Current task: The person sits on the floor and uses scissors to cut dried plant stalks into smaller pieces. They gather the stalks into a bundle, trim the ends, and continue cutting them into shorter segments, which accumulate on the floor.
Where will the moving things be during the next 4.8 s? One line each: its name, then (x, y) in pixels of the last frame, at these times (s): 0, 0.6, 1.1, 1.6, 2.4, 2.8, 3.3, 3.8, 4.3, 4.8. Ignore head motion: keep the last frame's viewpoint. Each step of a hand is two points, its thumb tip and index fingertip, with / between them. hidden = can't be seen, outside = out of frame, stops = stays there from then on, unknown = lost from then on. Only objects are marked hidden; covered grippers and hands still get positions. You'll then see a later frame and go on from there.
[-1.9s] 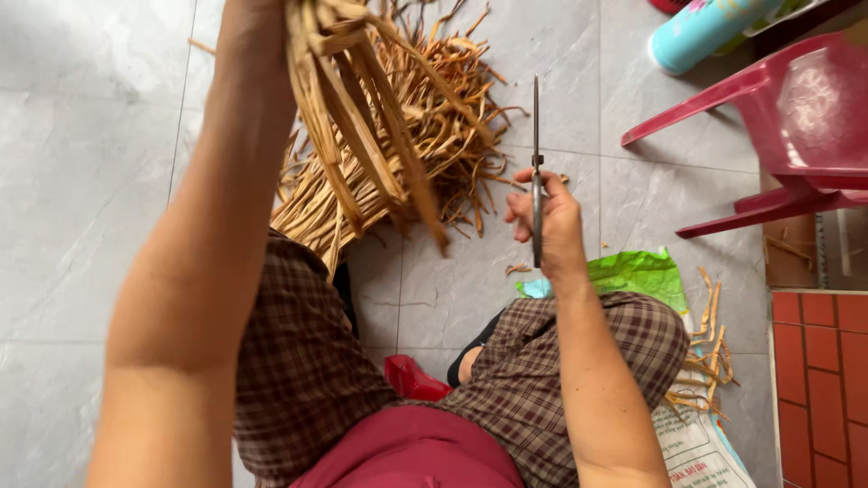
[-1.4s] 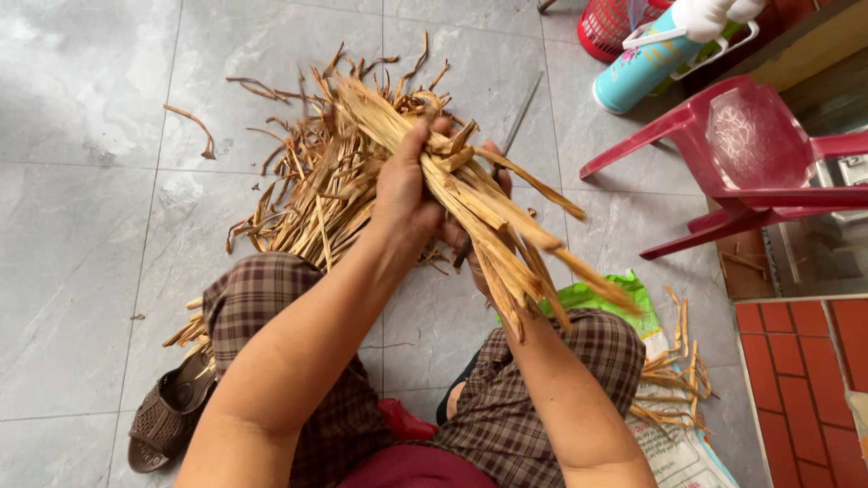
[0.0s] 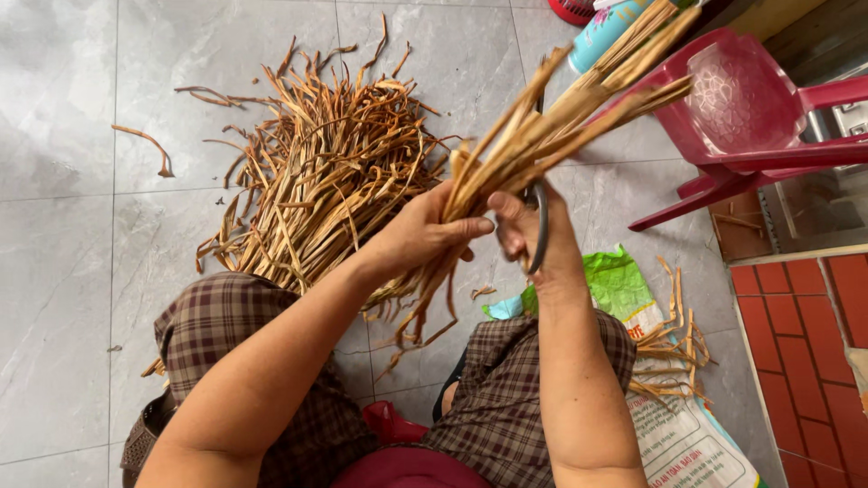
metal scissors: (538, 176) (586, 160) (585, 155) (622, 146) (646, 151) (637, 152) (687, 169) (684, 176) (581, 161) (569, 161)
bundle of dried stalks: (509, 163) (481, 194) (476, 190) (486, 202) (493, 218) (504, 216) (471, 215) (470, 217) (467, 219) (482, 228)
left hand: (490, 226)/(491, 201) (472, 224)/(486, 225) (470, 223)/(480, 221) (472, 243)/(482, 243) (469, 239)/(461, 261) (473, 261)/(476, 270) (446, 211)/(463, 223) (443, 214)/(459, 215) (452, 215)/(474, 212) (474, 253)/(488, 269)
right hand: (498, 195)/(499, 164) (538, 177)/(563, 149) (535, 178)/(558, 153) (576, 176)/(595, 141) (589, 163)/(605, 144) (578, 164)/(592, 155) (616, 183)/(637, 167) (618, 189)/(637, 169) (537, 196)/(536, 185) (517, 198)/(513, 182)

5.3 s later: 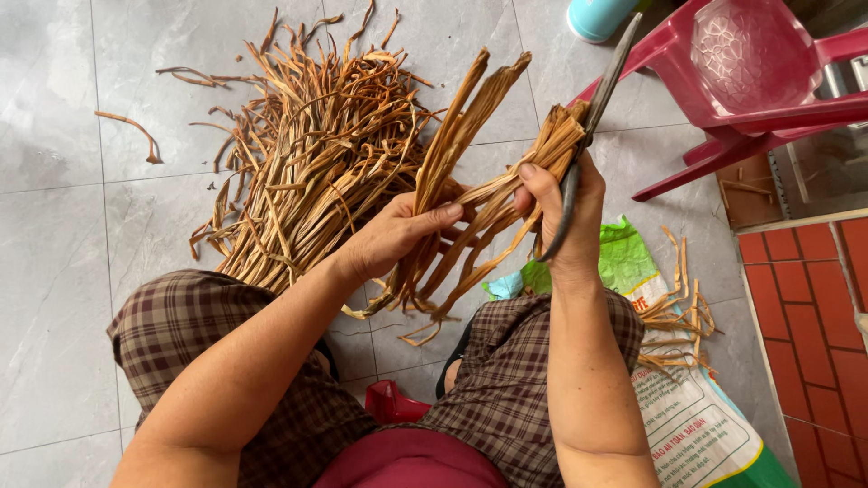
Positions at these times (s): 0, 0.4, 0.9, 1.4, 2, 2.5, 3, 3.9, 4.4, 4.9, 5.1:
metal scissors: (585, 138) (631, 122) (511, 156) (516, 156) (509, 157) (515, 156) (507, 158) (545, 139) (504, 155) (533, 148) (582, 142)
bundle of dried stalks: (468, 203) (452, 198) (423, 198) (435, 202) (427, 204) (429, 205) (449, 212) (441, 218) (426, 200) (440, 216) (435, 210)
left hand: (454, 207)/(475, 206) (425, 170)/(446, 170) (400, 142)/(416, 160) (433, 175)/(443, 173) (418, 159)/(429, 157) (417, 159)/(432, 156) (478, 222)/(451, 195) (448, 186)/(464, 199) (423, 157)/(447, 182) (448, 207)/(462, 222) (421, 182)/(436, 172)
right hand: (529, 166)/(533, 154) (568, 158)/(567, 147) (478, 188)/(470, 185) (481, 182)/(468, 181) (477, 188)/(465, 187) (482, 180)/(471, 184) (474, 174)/(474, 169) (500, 163)/(509, 142) (475, 172)/(463, 169) (492, 160)/(496, 153) (537, 144)/(534, 145)

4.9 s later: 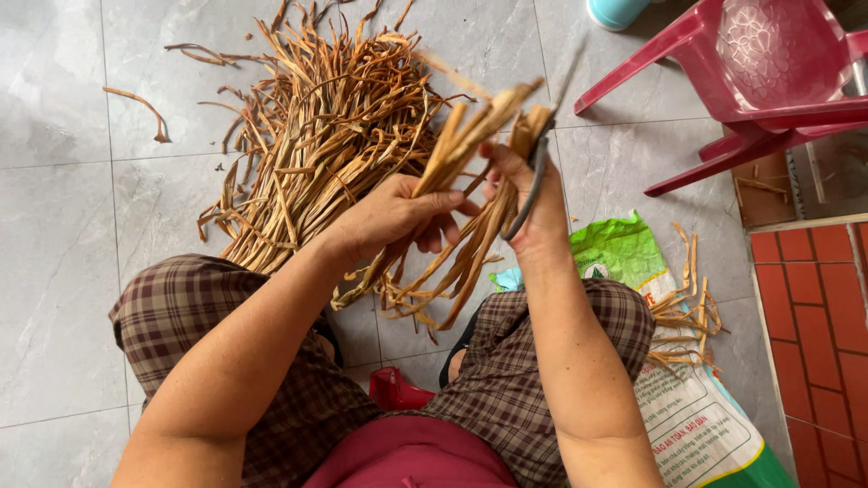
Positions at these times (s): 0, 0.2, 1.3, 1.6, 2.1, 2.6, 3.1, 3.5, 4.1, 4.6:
metal scissors: (545, 136) (595, 131) (710, 141) (692, 122) (633, 131) (514, 152) (516, 150) (623, 133) (569, 136) (574, 133)
bundle of dried stalks: (448, 203) (442, 197) (478, 209) (457, 188) (471, 200) (390, 163) (366, 160) (371, 171) (471, 198) (487, 205)
left hand: (456, 195)/(470, 210) (429, 168)/(444, 158) (436, 221)/(434, 225) (422, 158)/(433, 156) (461, 181)/(475, 187) (349, 73)/(333, 32) (301, 45)/(305, 28) (320, 43)/(328, 40) (468, 175)/(480, 193) (481, 197)/(492, 223)
right hand: (502, 147)/(506, 140) (549, 132)/(546, 133) (645, 122)/(667, 117) (606, 132)/(627, 122) (547, 151)/(569, 131) (468, 195)/(478, 170) (477, 180)/(490, 161) (568, 132)/(593, 126) (516, 158)/(528, 137) (529, 153)/(539, 129)

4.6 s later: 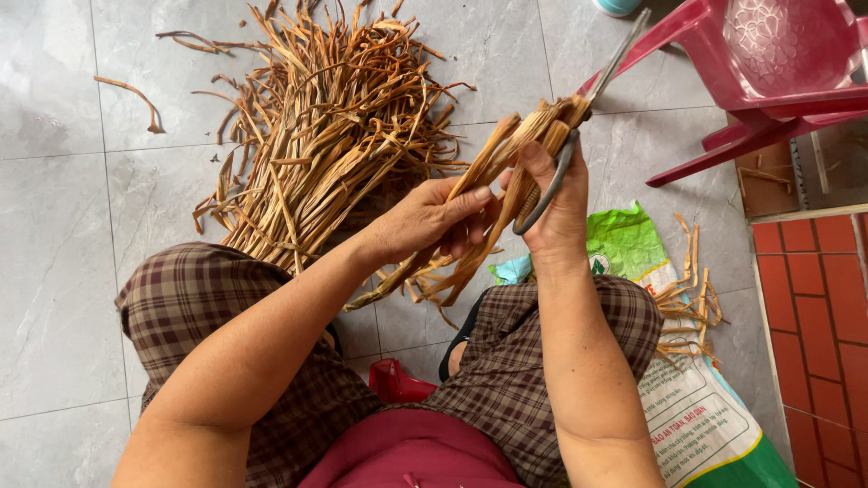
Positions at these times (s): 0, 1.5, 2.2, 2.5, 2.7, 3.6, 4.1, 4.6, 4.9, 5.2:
metal scissors: (578, 122) (567, 129) (508, 169) (508, 171) (508, 176) (510, 171) (536, 158) (509, 166) stops
bundle of dried stalks: (488, 197) (432, 171) (394, 156) (396, 164) (397, 164) (393, 160) (383, 147) (374, 133) (374, 136) (381, 161)
left hand: (483, 187)/(493, 215) (459, 163)/(454, 185) (423, 149)/(422, 148) (434, 175)/(434, 145) (435, 175)/(430, 142) (414, 163)/(429, 140) (414, 136)/(420, 132) (405, 136)/(412, 111) (405, 130)/(417, 123) (421, 156)/(442, 143)
right hand: (531, 143)/(541, 118) (525, 153)/(554, 112) (470, 222)/(483, 154) (473, 233)/(484, 162) (475, 229)/(484, 178) (472, 219)/(488, 179) (500, 203)/(505, 167) (474, 220)/(487, 171) (473, 217)/(486, 152) (475, 219)/(494, 146)

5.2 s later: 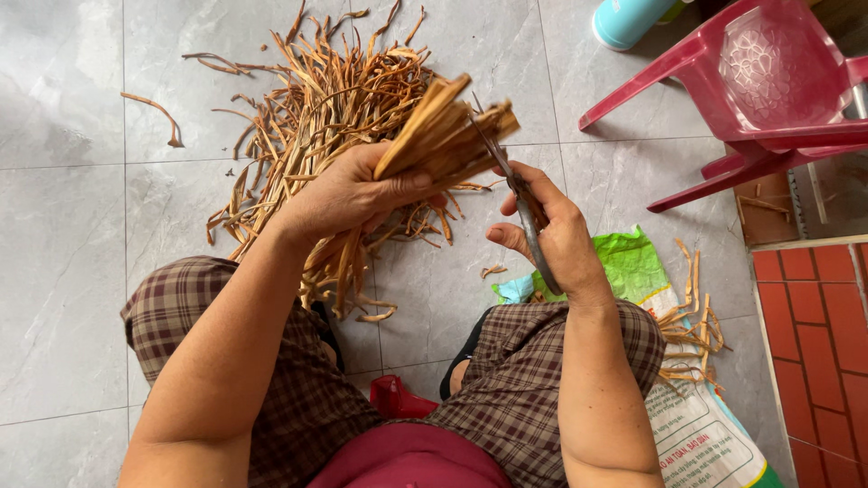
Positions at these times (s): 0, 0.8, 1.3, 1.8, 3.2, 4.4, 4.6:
metal scissors: (515, 187) (548, 171) (523, 181) (572, 156) (567, 154) (498, 196) (544, 146)
bundle of dried stalks: (393, 179) (398, 187) (401, 190) (406, 181) (405, 177) (405, 213) (405, 182)
left hand: (432, 176)/(452, 164) (423, 166)/(445, 181) (433, 204)/(429, 212) (439, 185)/(436, 194) (444, 195)/(443, 191) (445, 219)/(441, 210) (441, 191)/(439, 157)
right hand: (481, 236)/(501, 167) (512, 202)/(520, 177) (506, 217)/(525, 155) (523, 200)/(549, 154) (520, 182)/(539, 152) (494, 226)/(500, 174) (518, 183)/(521, 144)

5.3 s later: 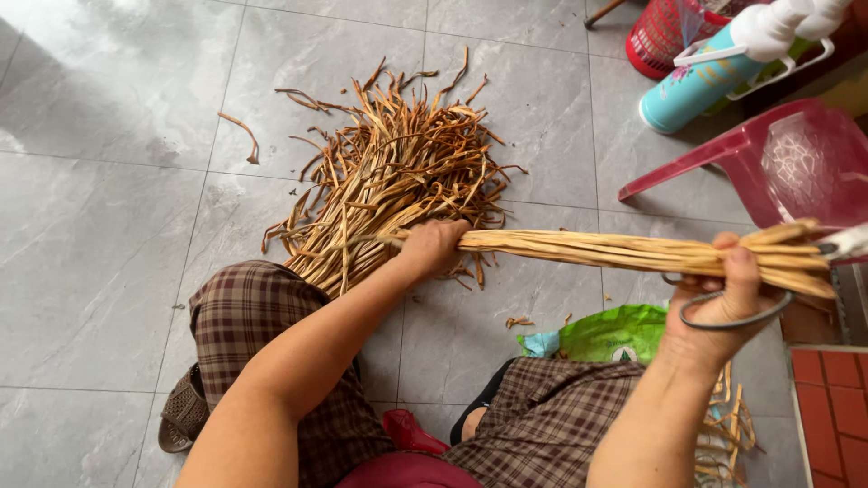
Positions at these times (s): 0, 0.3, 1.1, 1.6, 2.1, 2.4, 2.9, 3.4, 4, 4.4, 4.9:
metal scissors: (793, 264) (796, 277) (451, 320) (426, 324) (538, 239) (578, 223) (562, 236) (509, 257) (609, 214) (613, 225) (644, 233)
bundle of dried stalks: (597, 249) (617, 254) (427, 181) (408, 189) (429, 178) (439, 180) (419, 170) (414, 166) (536, 269) (546, 249) (433, 174)
left hand: (471, 250)/(467, 233) (495, 254)/(486, 256) (439, 102)/(441, 91) (428, 88)/(423, 109) (467, 152)/(453, 180) (462, 168)/(448, 189) (440, 154)/(428, 177) (436, 141)/(427, 162) (516, 307)/(493, 311) (513, 277)/(519, 264) (448, 186)/(465, 161)
right hand: (741, 256)/(766, 241) (726, 261)/(753, 253) (445, 337)/(439, 310) (453, 354)/(435, 311) (528, 268)/(535, 228) (555, 249)/(569, 212) (553, 259)/(549, 224) (516, 271)/(490, 252) (562, 242)/(565, 220) (564, 240)/(592, 214) (618, 251)/(616, 228)

